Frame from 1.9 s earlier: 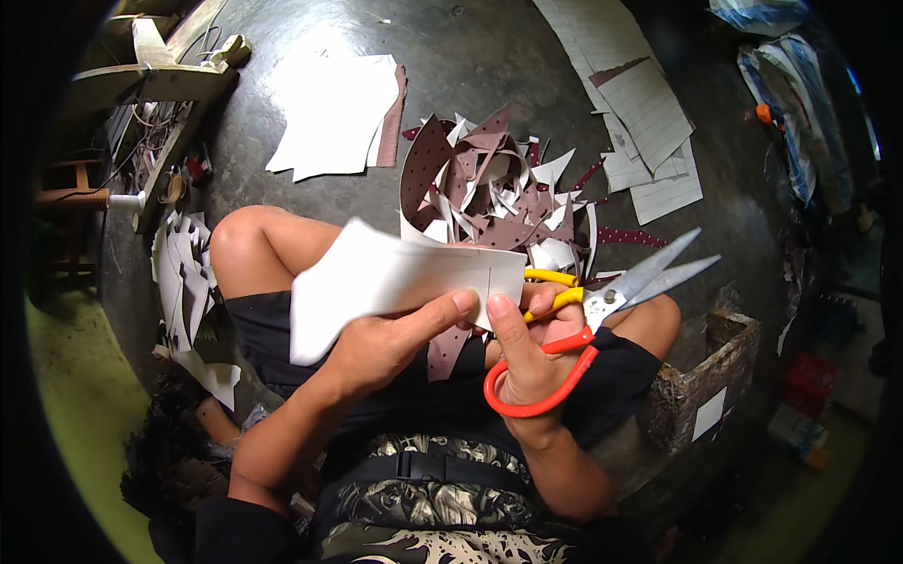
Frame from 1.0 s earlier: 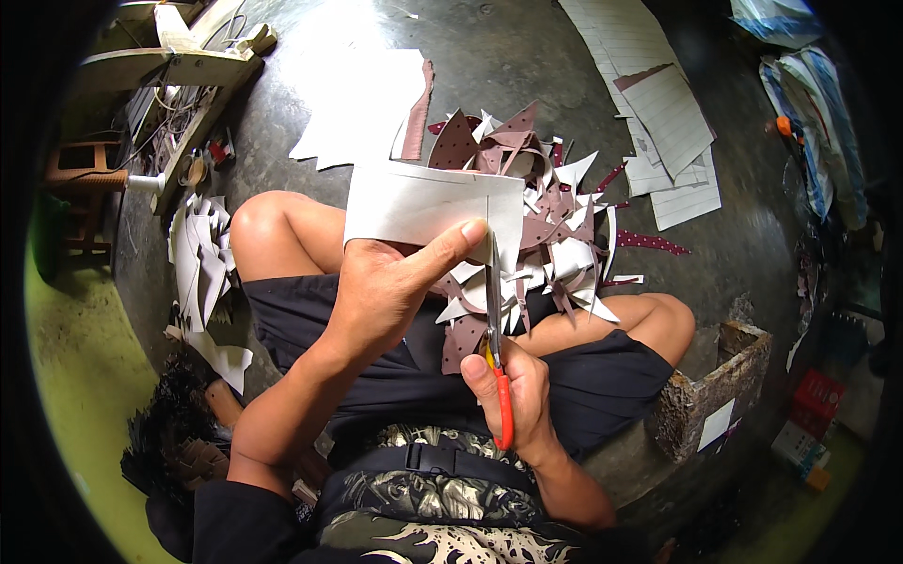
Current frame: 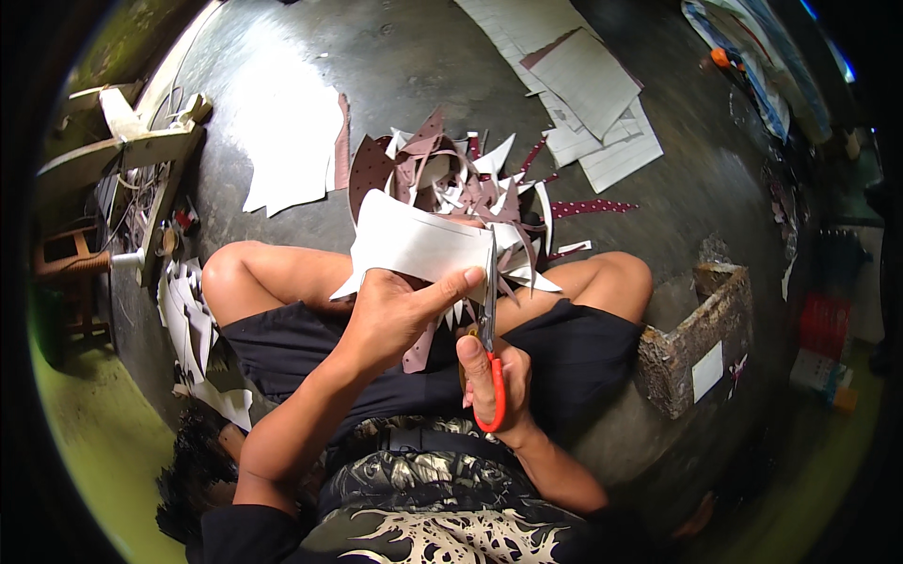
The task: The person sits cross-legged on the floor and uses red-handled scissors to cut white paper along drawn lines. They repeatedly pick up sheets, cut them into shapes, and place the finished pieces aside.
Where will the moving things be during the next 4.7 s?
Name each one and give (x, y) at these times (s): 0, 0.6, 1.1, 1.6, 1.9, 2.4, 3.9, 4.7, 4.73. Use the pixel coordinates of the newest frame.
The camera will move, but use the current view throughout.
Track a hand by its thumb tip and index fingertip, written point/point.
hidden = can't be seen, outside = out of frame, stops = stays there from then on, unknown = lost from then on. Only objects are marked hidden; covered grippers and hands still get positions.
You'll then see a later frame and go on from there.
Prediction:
red and yellow handled scissors: (488, 331) (583, 324) (500, 357) (472, 366) (476, 371) (466, 371) (481, 400) (500, 373) (501, 373)
white pattern piece with drawn lines: (420, 243) (454, 272) (401, 248) (403, 245) (401, 243) (407, 260) (389, 241) (433, 263) (435, 263)
left hand: (473, 277)/(464, 237) (484, 353)/(489, 314) (431, 305)/(450, 222) (421, 292)/(445, 206) (422, 295)/(445, 217) (427, 299)/(425, 279) (407, 279)/(413, 240) (469, 309)/(468, 275) (472, 310)/(471, 278)
right hand: (463, 340)/(466, 369) (517, 331)/(528, 333) (465, 375)/(486, 381) (442, 384)/(469, 396) (442, 387)/(477, 406) (435, 382)/(445, 378) (438, 383)/(453, 380) (467, 360)/(465, 361) (471, 362)/(466, 363)

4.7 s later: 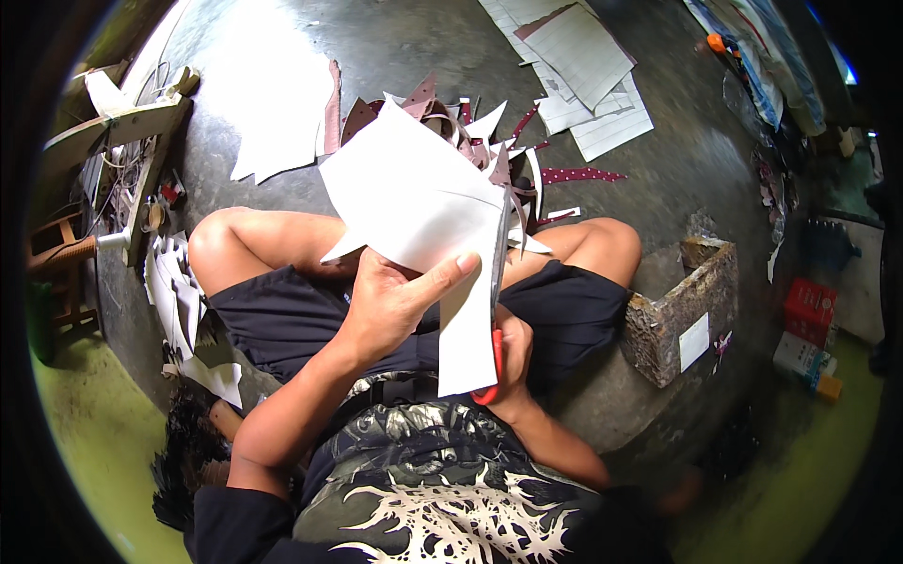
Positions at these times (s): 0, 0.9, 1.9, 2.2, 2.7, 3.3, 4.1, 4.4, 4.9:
red and yellow handled scissors: (495, 331) (475, 323) (475, 322) (480, 312) (480, 309) (484, 302) (500, 302) (527, 285) (517, 280)
white pattern piece with drawn lines: (430, 219) (420, 196) (441, 222) (446, 248) (447, 267) (445, 275) (454, 294) (421, 286) (141, 285)
left hand: (467, 266)/(466, 234) (427, 253)/(425, 234) (439, 239)/(431, 177) (450, 264)/(443, 197) (452, 246)/(448, 178) (457, 252)/(453, 178) (474, 273)/(485, 214) (438, 257)/(437, 191) (130, 270)/(124, 253)
right hand: (465, 319)/(460, 322) (446, 342)/(471, 356) (451, 338)/(456, 350) (453, 327)/(458, 334) (456, 327)/(458, 328) (459, 316)/(452, 314) (477, 306)/(465, 323) (509, 285)/(496, 319) (504, 282)/(494, 314)

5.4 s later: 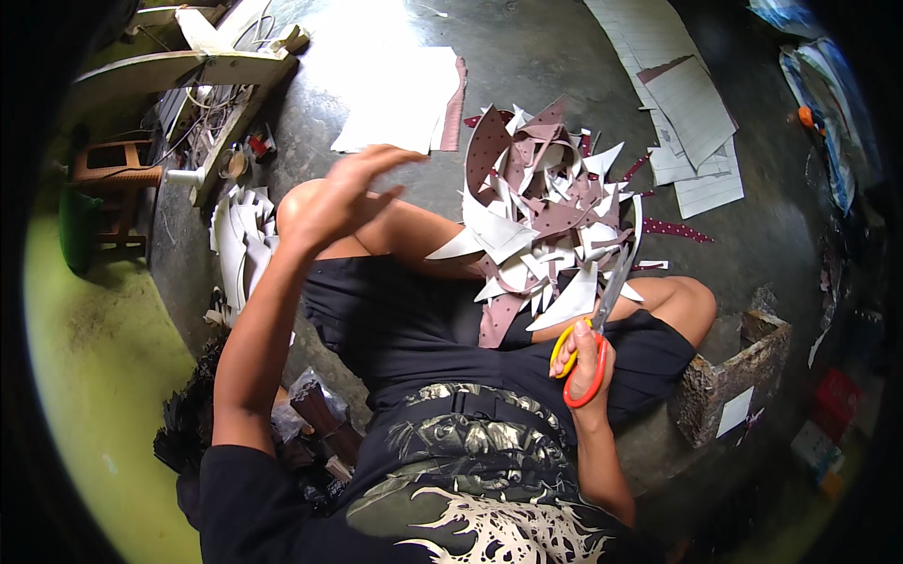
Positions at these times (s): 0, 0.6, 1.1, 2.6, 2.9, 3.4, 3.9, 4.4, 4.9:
red and yellow handled scissors: (598, 324) (621, 308) (645, 289) (558, 343) (563, 336) (563, 337) (560, 334) (563, 330) (552, 344)
white pattern piece with brown dotted back: (483, 155) (532, 221) (542, 250) (545, 224) (538, 224) (547, 239) (531, 243) (533, 242) (517, 233)
left hand: (390, 190)/(410, 158) (526, 219)/(534, 184) (538, 282)/(541, 243) (550, 258)/(549, 217) (557, 261)/(557, 227) (562, 273)/(558, 242) (554, 258)/(556, 237) (543, 249)/(547, 226) (526, 274)/(534, 231)
right hand: (584, 323)/(571, 351) (567, 326)/(576, 309) (601, 293)/(598, 302) (532, 354)/(531, 361) (535, 343)/(530, 335) (534, 341)/(534, 342) (535, 340)/(541, 349) (540, 336)/(543, 363) (525, 358)/(544, 371)

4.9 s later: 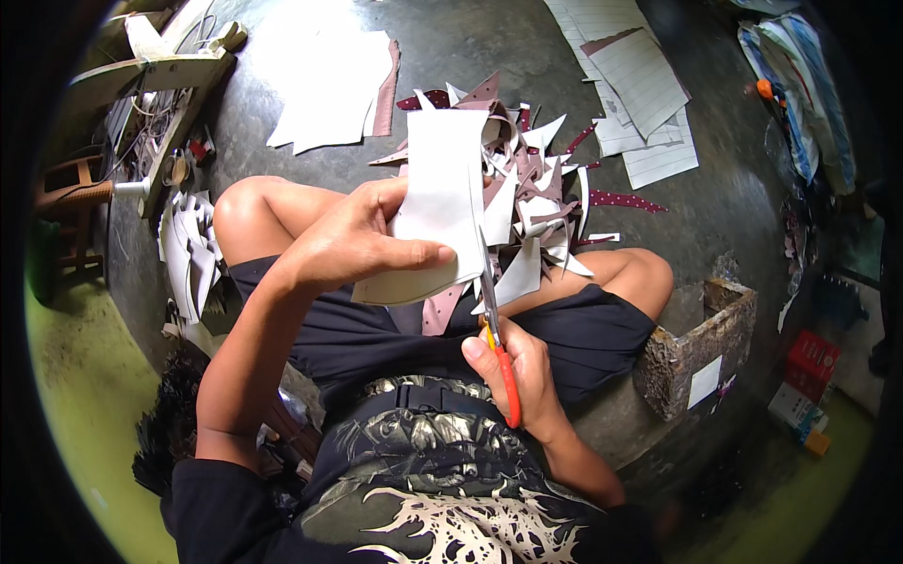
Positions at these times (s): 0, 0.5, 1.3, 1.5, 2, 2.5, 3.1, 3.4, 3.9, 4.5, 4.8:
red and yellow handled scissors: (494, 327) (499, 338) (500, 346) (495, 344) (509, 352) (509, 386) (507, 317) (509, 317) (507, 320) stops
white pattern piece with brown dotted back: (440, 211) (445, 219) (456, 232) (452, 217) (465, 250) (466, 250) (478, 265) (480, 276) (440, 262) (420, 284) (428, 292)
left hand: (452, 255)/(462, 208) (457, 259)/(468, 215) (472, 270)/(479, 233) (465, 236)/(472, 201) (480, 259)/(486, 220) (477, 244)/(480, 208) (484, 247)/(486, 224) (491, 263)/(492, 240) (465, 251)/(471, 247) (460, 277)/(454, 274) (467, 292)/(465, 282)
right hand: (466, 344)/(490, 356) (469, 348)/(496, 374) (466, 345)/(486, 364) (463, 349)/(481, 358) (463, 350)/(475, 335) (466, 358)/(474, 344) (471, 335)/(475, 325) (477, 328)/(480, 317) (480, 339)/(495, 346) (479, 347)/(502, 362) (477, 340)/(495, 347)

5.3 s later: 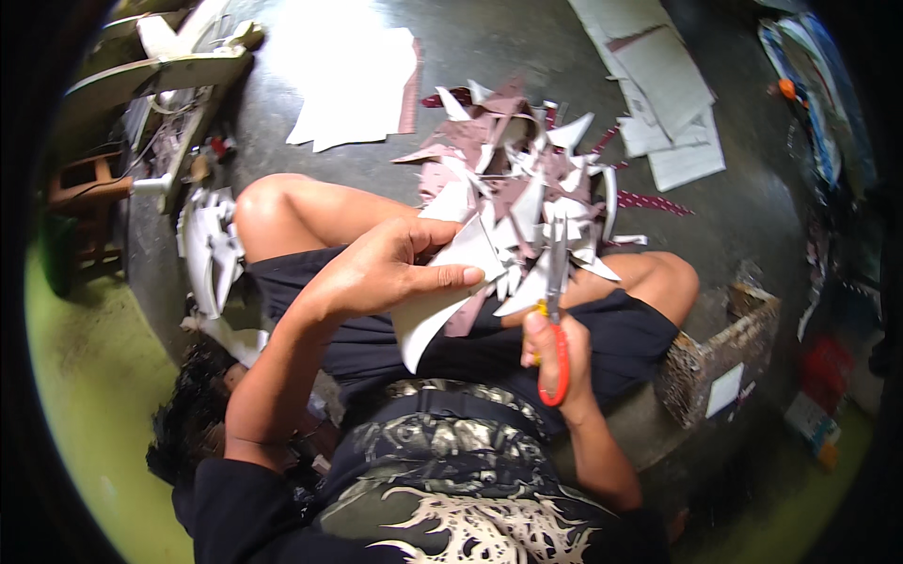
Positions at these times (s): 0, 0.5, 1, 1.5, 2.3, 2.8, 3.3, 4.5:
red and yellow handled scissors: (552, 310) (557, 290) (553, 295) (544, 305) (569, 294) (637, 215) (638, 266) (509, 306)
white pattern piece with brown dotted back: (442, 286) (161, 251) hidden hidden hidden hidden hidden hidden
large white sheet with drawn curves: (350, 89) (350, 89) (350, 89) (353, 88) (316, 109) (410, 247) (491, 211) (432, 160)
left hand: (472, 274)/(471, 264) (161, 222)/(162, 204) (337, 119)/(313, 111) (362, 112)/(332, 105) (305, 96)/(323, 71) (364, 163)/(461, 182) (433, 226)/(458, 188) (392, 191)/(401, 153)
right hand: (529, 316)/(524, 337) (539, 296)/(540, 324) (533, 303)/(537, 326) (523, 307)/(521, 319) (534, 304)/(536, 304) (556, 241)/(587, 228) (538, 253)/(576, 257) (481, 332)/(505, 342)

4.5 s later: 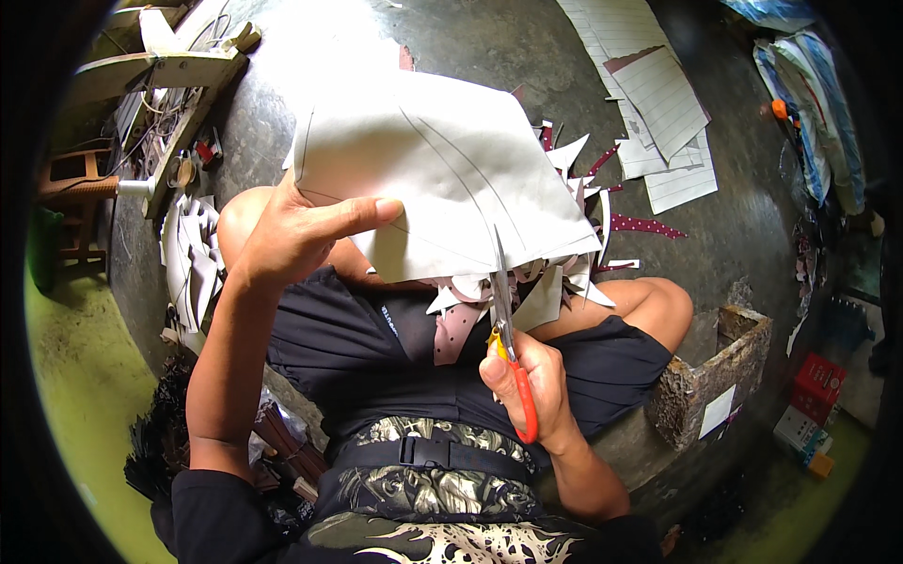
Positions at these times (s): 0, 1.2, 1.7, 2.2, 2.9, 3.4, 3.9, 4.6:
red and yellow handled scissors: (505, 336) (499, 339) (497, 343) (495, 340) (498, 342) (498, 353) (513, 385) (485, 274)
large white sheet with drawn curves: (437, 176) (439, 204) (433, 206) (436, 216) (452, 237) (437, 260) (457, 253) (464, 242)
left hand: (385, 209)/(395, 168) (407, 241)/(407, 188) (410, 253)/(409, 200) (418, 274)/(423, 205) (426, 305)/(444, 248) (393, 274)/(438, 212) (447, 293)/(461, 240) (464, 311)/(477, 260)
right hand: (476, 363)/(499, 372) (470, 363)/(501, 383) (472, 370)/(489, 380) (468, 361)/(483, 372) (475, 365)/(469, 349) (462, 377)/(497, 380) (476, 381)/(489, 369) (468, 409)/(469, 377)

